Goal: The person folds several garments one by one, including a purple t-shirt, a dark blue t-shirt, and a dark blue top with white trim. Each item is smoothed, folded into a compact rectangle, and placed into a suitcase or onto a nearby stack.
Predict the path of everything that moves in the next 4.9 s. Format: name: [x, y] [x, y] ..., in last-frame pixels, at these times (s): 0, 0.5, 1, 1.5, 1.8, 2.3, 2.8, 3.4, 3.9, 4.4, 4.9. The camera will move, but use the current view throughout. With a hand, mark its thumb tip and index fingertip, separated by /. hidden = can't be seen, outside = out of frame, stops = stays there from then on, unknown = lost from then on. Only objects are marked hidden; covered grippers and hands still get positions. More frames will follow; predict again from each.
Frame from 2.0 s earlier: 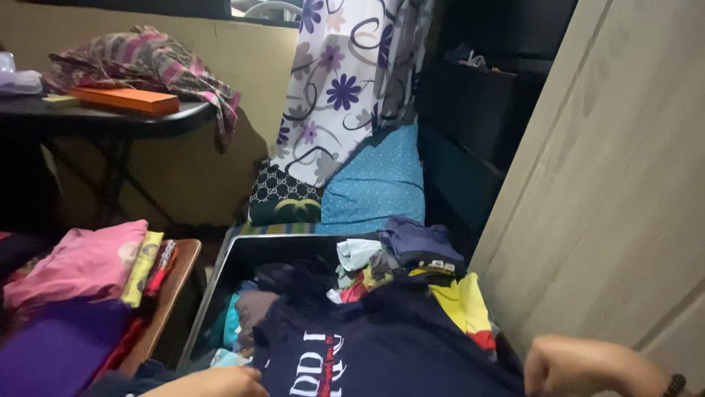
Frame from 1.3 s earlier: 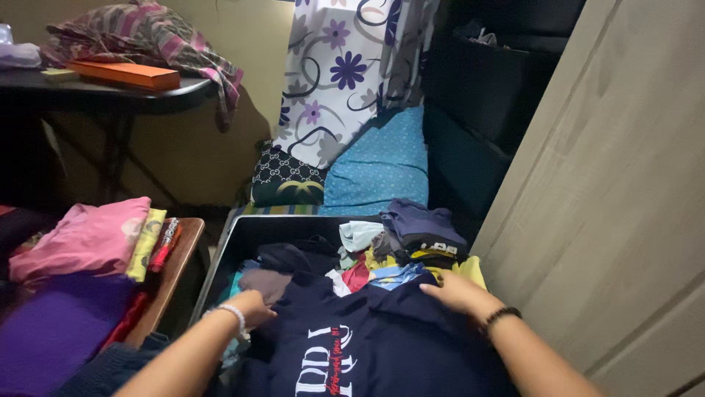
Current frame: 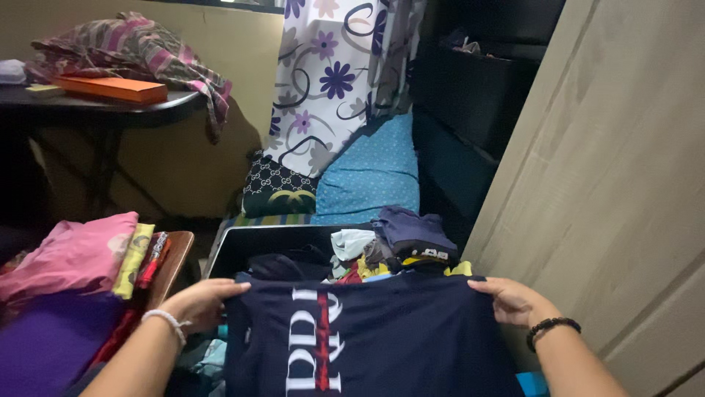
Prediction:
navy t-shirt with white and red lettering: [363, 340] [381, 218] [359, 319] [356, 355] [347, 322] [355, 324] [359, 325] [357, 321] [356, 251] [360, 329] [371, 324]
left hand: [248, 286]/[257, 291] [209, 189]/[211, 161] [212, 329]/[223, 301] [177, 354]/[209, 310] [205, 296]/[214, 285] [258, 305]/[248, 307] [272, 307]/[263, 328] [276, 319]/[263, 326] [228, 279]/[248, 268] [251, 327]/[248, 326] [348, 338]/[348, 332]
right hand: [472, 283]/[469, 288] [528, 202]/[516, 200] [503, 327]/[497, 321] [527, 329]/[510, 333] [472, 268]/[468, 277] [440, 283]/[448, 290] [437, 286]/[459, 290] [436, 276]/[440, 287] [478, 247]/[470, 245] [480, 294]/[476, 298] [434, 297]/[452, 296]

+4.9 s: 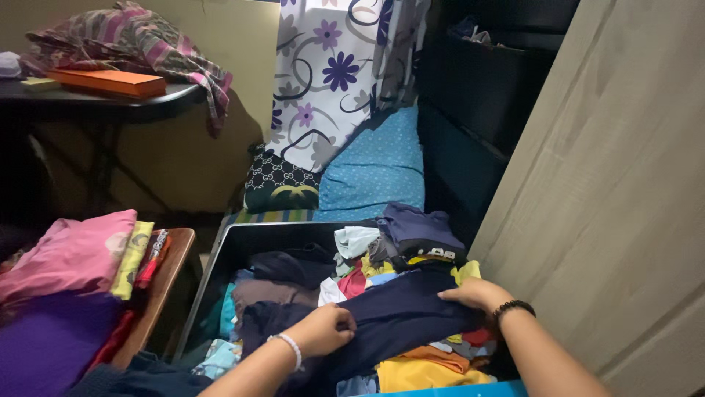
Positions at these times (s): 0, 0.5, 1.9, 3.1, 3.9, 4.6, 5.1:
navy t-shirt with white and red lettering: [374, 322] [395, 311] [392, 324] [425, 324] [414, 326] [383, 275] [427, 244]
left hand: [351, 336]/[351, 330] [328, 291]/[327, 290] [367, 299]/[361, 286] [404, 305]/[400, 300] [427, 353]/[403, 295] [352, 250]/[392, 264] [405, 222]/[416, 226]
right hand: [439, 294]/[457, 292] [490, 264]/[489, 260] [423, 297]/[446, 306] [420, 266]/[421, 263] [414, 307]/[416, 281] [412, 314]/[404, 286] [456, 236]/[447, 232]

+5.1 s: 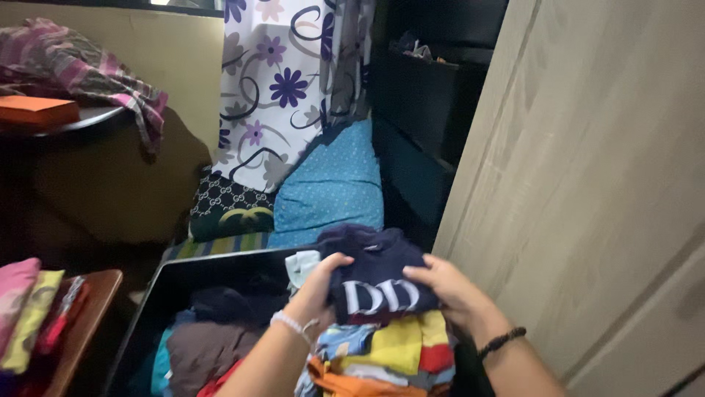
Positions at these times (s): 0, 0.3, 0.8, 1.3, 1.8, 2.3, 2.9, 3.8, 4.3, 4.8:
navy t-shirt with white and red lettering: [378, 278] [386, 254] [383, 259] [376, 267] [374, 271] [366, 264] [373, 266] stops
dark blue top with white trim: [233, 305] [233, 305] [233, 305] [233, 305] [233, 305] [233, 305] [233, 305] [233, 305] [265, 312] [269, 316]
left hand: [350, 259]/[363, 260] [363, 240]/[342, 233] [352, 248]/[329, 223] [368, 265]/[361, 245] [369, 273]/[359, 249] [269, 341]/[247, 311] [212, 343]/[184, 353] [254, 307]/[240, 285] [267, 308]/[257, 313] [241, 280]/[244, 285]
right hand: [406, 269]/[399, 262] [408, 243]/[421, 234] [402, 255]/[414, 237] [376, 263]/[379, 245] [374, 268]/[377, 250] [364, 256]/[383, 225] [276, 327]/[280, 294] [273, 331]/[277, 304] [266, 337]/[283, 302] [277, 302]/[291, 282]

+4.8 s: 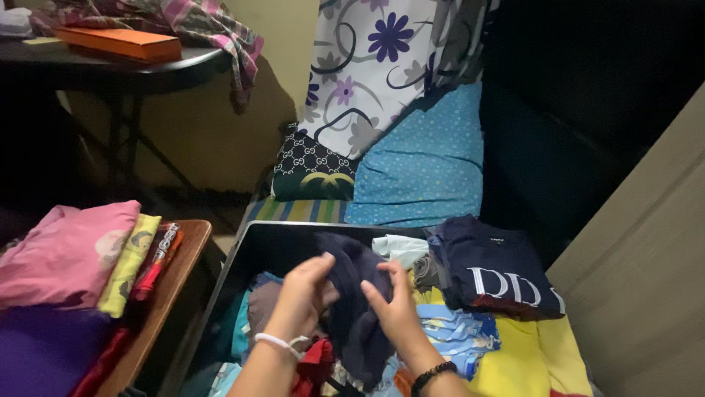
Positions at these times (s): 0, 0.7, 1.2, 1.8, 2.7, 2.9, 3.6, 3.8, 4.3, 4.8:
dark blue top with white trim: [355, 303] [349, 287] [366, 290] [371, 302] [332, 315] [331, 311] [315, 283] [349, 305] [356, 319] [360, 311]
left hand: [327, 258]/[330, 265] [306, 250]/[308, 251] [321, 318]/[311, 289] [369, 314]/[362, 277] [304, 254]/[319, 257] [301, 253]/[318, 252] [253, 251]/[283, 241] [283, 244]/[245, 232] [330, 268]/[330, 274] [345, 270]/[351, 276]
right hand: [364, 289]/[380, 268] [399, 272]/[391, 274] [430, 269]/[406, 260] [389, 274]/[392, 267] [365, 289]/[371, 267] [361, 306]/[367, 294] [379, 299]/[378, 276] [402, 269]/[395, 263] [382, 275]/[395, 266] [366, 284]/[374, 278]

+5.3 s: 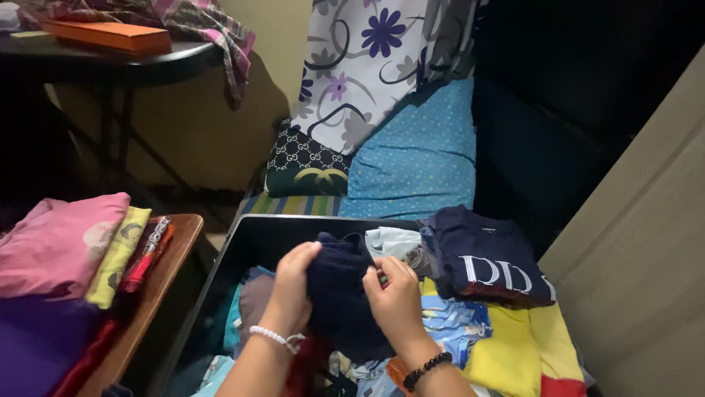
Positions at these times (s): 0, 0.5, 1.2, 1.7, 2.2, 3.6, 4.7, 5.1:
dark blue top with white trim: [344, 294] [320, 292] [328, 315] [326, 321] [309, 263] [335, 304] [326, 310] [328, 270]
left hand: [317, 245]/[327, 248] [229, 232]/[236, 247] [328, 304]/[320, 278] [334, 300]/[332, 287] [206, 241]/[202, 235] [304, 252]/[305, 246] [315, 304]/[306, 289] [313, 266]/[314, 258]
right hand: [368, 270]/[371, 269] [385, 272]/[386, 281] [346, 322]/[345, 288] [354, 310]/[353, 287] [396, 270]/[398, 265] [373, 279]/[352, 292] [331, 315]/[332, 293] [349, 298]/[355, 264]

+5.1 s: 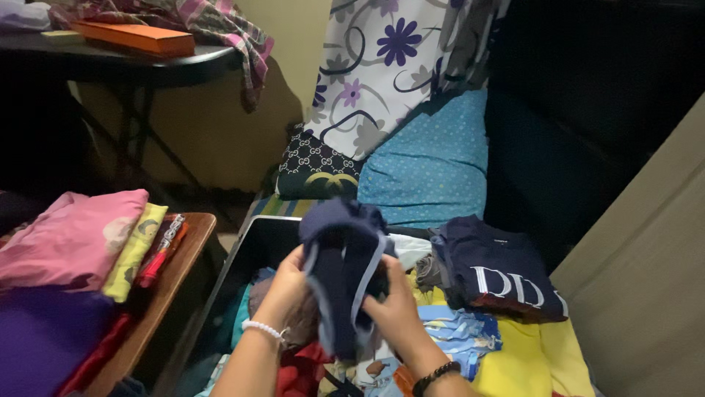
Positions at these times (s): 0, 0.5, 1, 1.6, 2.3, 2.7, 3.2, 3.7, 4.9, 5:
dark blue top with white trim: [344, 270] [327, 281] [337, 289] [347, 290] [358, 234] [366, 225] [339, 211] [353, 262] [387, 278] [391, 279]
left hand: [329, 266]/[330, 258] [217, 260]/[207, 250] [278, 253]/[269, 230] [309, 287]/[297, 278] [198, 163]/[199, 146] [187, 148]/[196, 132] [153, 154]/[157, 140] [258, 186]/[279, 168] [296, 202]/[318, 208] [296, 213]/[312, 203]
right hand: [364, 299]/[372, 266] [421, 272]/[432, 254] [396, 277]/[402, 274] [406, 289]/[410, 282] [514, 213]/[503, 190] [543, 182]/[532, 151] [536, 181]/[523, 160] [457, 208]/[434, 211] [440, 202]/[415, 213] [445, 203]/[420, 213]

